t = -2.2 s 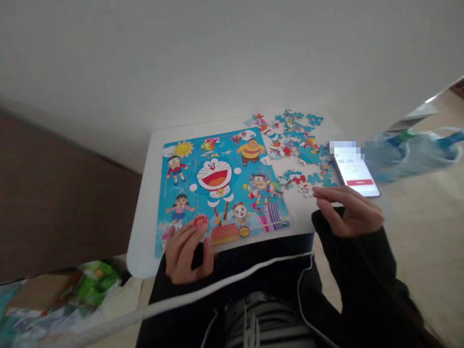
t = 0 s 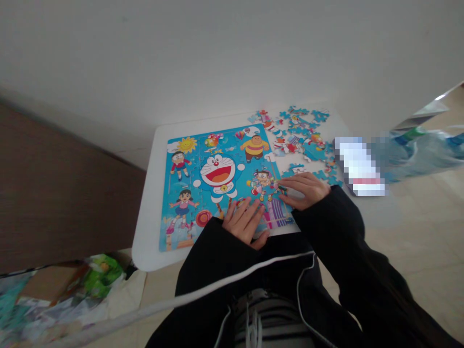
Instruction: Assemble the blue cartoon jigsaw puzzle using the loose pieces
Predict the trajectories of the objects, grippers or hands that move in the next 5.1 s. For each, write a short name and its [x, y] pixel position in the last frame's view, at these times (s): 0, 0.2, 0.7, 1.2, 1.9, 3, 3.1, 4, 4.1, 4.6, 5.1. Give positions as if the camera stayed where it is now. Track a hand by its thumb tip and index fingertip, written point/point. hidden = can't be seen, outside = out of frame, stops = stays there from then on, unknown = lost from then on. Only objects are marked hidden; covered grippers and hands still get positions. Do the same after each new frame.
multicolored cartoon puzzle piece: [282, 189] [281, 188] [278, 197] [264, 211] [262, 190] [265, 189] stops
left hand: [266, 228]/[264, 208] [266, 227]/[265, 208] [262, 222]/[262, 206] [257, 216]/[256, 209] [255, 193]/[251, 184] [240, 197]/[236, 187] [241, 198]/[237, 188] [262, 195]/[260, 186] [262, 194]/[260, 187] stops
right hand: [279, 192]/[277, 183] [279, 193]/[278, 183] [277, 204]/[275, 185] [271, 218]/[273, 199] [272, 193]/[268, 187] [273, 193]/[268, 188] [273, 193]/[269, 188] [272, 191]/[268, 186] [272, 190]/[268, 185] [284, 185]/[282, 179] [281, 187]/[281, 180]

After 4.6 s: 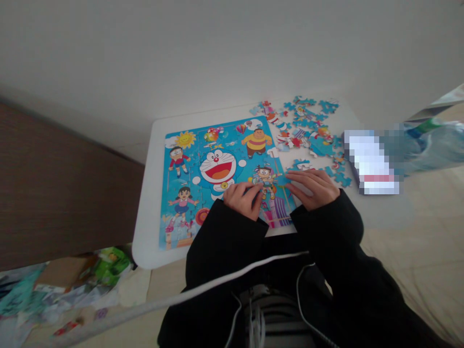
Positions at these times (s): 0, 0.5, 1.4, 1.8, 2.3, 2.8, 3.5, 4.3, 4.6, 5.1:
left hand: [262, 190]/[262, 184] [262, 190]/[262, 182] [265, 196]/[267, 189] [264, 195]/[268, 190] [265, 196]/[268, 190] [264, 194]/[264, 194] [267, 205]/[266, 203] [268, 205]/[266, 203] [268, 205]/[266, 202] [266, 204]/[267, 196]
right hand: [288, 183]/[286, 177] [285, 185]/[285, 178] [283, 188]/[278, 192] [281, 189]/[275, 192] [276, 190]/[275, 188] [276, 189]/[276, 184] [270, 191]/[260, 185] [271, 187]/[263, 184] [270, 192]/[263, 191] [270, 192]/[265, 191]

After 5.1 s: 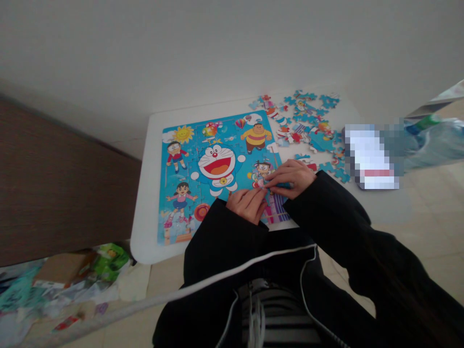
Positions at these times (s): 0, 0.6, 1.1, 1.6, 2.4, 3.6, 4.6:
right hand: [269, 188]/[264, 186] [275, 186]/[271, 180] [272, 186]/[267, 179] [294, 179]/[289, 173] [278, 187]/[274, 175] [304, 174]/[297, 170] [349, 165]/[347, 163]

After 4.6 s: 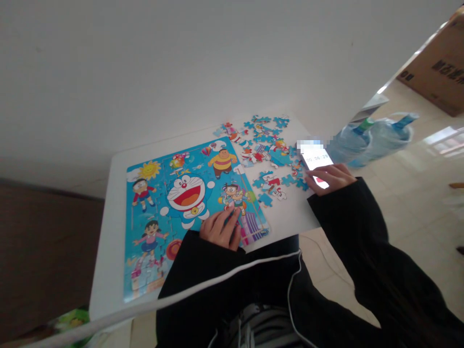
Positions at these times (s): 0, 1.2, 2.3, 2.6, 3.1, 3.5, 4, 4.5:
right hand: [305, 176]/[304, 174] [272, 196]/[269, 186] [271, 203]/[266, 198] [267, 203]/[263, 195] [265, 202]/[264, 194] [263, 202]/[264, 193] [237, 193]/[231, 190] [241, 192]/[238, 191]

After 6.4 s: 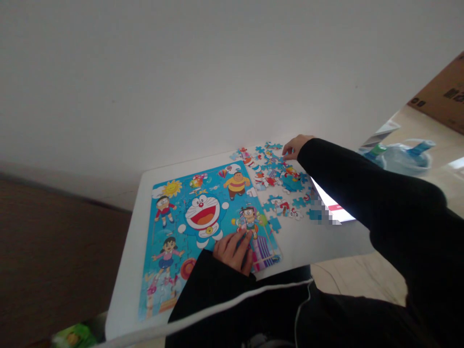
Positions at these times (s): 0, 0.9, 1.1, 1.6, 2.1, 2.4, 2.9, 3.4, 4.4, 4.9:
red patterned puzzle piece: [270, 181] [270, 181] [270, 181] [270, 181] [277, 185] [284, 206] [289, 232] [289, 232] hidden hidden
blue and green puzzle piece: hidden hidden hidden hidden hidden hidden [282, 184] [277, 185] [263, 227] [263, 226]
right hand: [283, 159]/[283, 155] [260, 174]/[259, 171] [267, 167]/[265, 165] [272, 193]/[265, 184] [276, 189]/[270, 183] [283, 210]/[279, 203] [283, 190]/[280, 184] [276, 187]/[274, 182] [262, 230]/[258, 221] [261, 229]/[257, 223]

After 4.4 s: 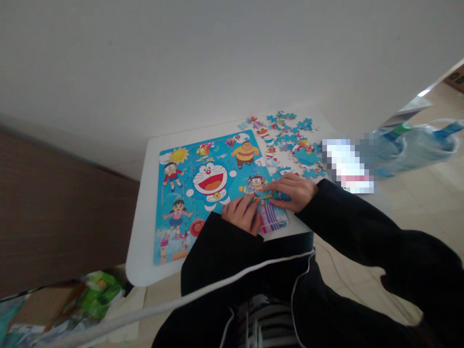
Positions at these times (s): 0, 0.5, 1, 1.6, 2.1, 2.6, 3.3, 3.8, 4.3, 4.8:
left hand: [257, 210]/[259, 198] [257, 211]/[259, 199] [251, 233]/[255, 223] [258, 219]/[258, 207] [264, 213]/[264, 200] [257, 213]/[264, 205] [257, 213]/[263, 204] [254, 215]/[263, 206] [256, 214]/[264, 203] [255, 213]/[264, 200]
right hand: [269, 197]/[265, 188] [268, 197]/[264, 191] [284, 198]/[280, 192] [276, 203]/[272, 198] [274, 199]/[270, 197] [273, 201]/[271, 199] [265, 201]/[269, 195] [271, 197]/[269, 192] [265, 200]/[262, 188] [268, 199]/[262, 193]

